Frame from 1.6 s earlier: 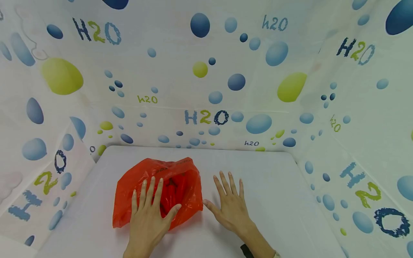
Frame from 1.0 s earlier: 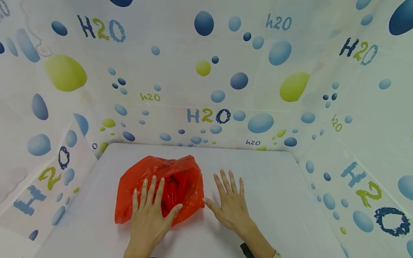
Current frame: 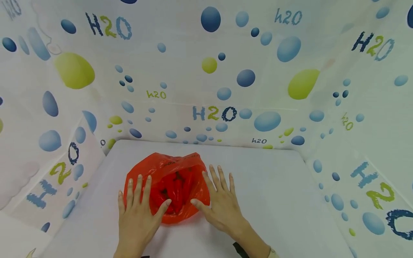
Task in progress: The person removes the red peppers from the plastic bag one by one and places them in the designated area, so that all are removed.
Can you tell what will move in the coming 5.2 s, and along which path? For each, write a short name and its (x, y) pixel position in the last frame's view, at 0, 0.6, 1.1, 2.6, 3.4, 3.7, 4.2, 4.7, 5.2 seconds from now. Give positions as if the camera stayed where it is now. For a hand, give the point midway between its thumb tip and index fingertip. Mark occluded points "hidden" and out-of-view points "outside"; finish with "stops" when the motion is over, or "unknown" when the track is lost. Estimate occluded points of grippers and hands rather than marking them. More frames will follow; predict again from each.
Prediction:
left hand: (155, 189) (146, 191) (135, 194) (128, 195) (131, 195) stops
right hand: (193, 186) (174, 191) (165, 193) (167, 188) (168, 195) (170, 195) (172, 194) (176, 192) (178, 191)

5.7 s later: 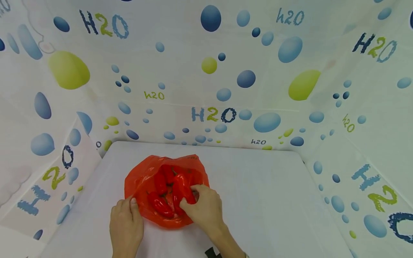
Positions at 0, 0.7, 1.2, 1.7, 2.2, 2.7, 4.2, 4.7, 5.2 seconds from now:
red pepper: (185, 188) (201, 182) (214, 175) (224, 169) (231, 167) (234, 166) stops
right hand: (182, 194) (195, 187) (207, 181) (217, 176) (223, 173) (227, 171) (233, 172) stops

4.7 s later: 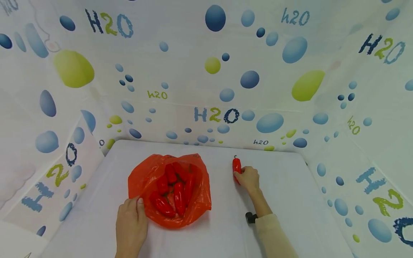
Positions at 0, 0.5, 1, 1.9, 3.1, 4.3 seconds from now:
right hand: (233, 172) (235, 173) (234, 167) (216, 168) (186, 187) (174, 201)

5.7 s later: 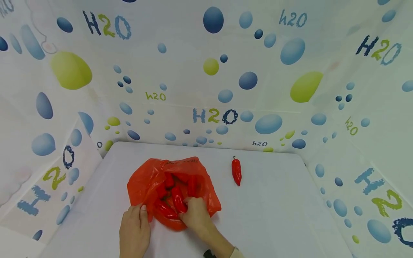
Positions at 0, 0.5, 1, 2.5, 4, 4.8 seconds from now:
red pepper: (179, 200) (179, 199) (181, 199) (189, 193) (220, 178) (227, 174)
right hand: (176, 210) (179, 206) (182, 208) (190, 202) (217, 188) (225, 183)

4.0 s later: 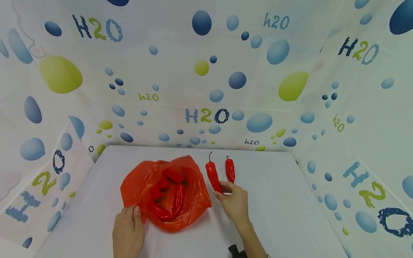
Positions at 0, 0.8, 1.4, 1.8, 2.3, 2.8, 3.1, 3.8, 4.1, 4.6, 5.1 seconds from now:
red pepper: (214, 177) (220, 174) (230, 170) (233, 168) stops
right hand: (211, 187) (219, 182) (229, 178) (232, 176) (234, 176) (235, 177) (235, 177) (237, 177) (238, 175) (235, 167) (219, 170)

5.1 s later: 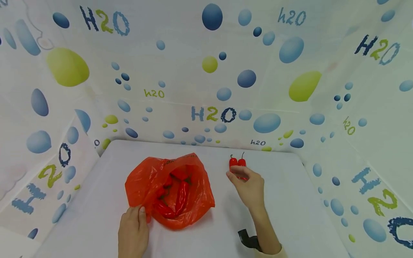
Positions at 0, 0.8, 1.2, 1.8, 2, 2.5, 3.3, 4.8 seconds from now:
right hand: (224, 170) (192, 180) (182, 186) (178, 192) (178, 196) (176, 200) (178, 206) (183, 203)

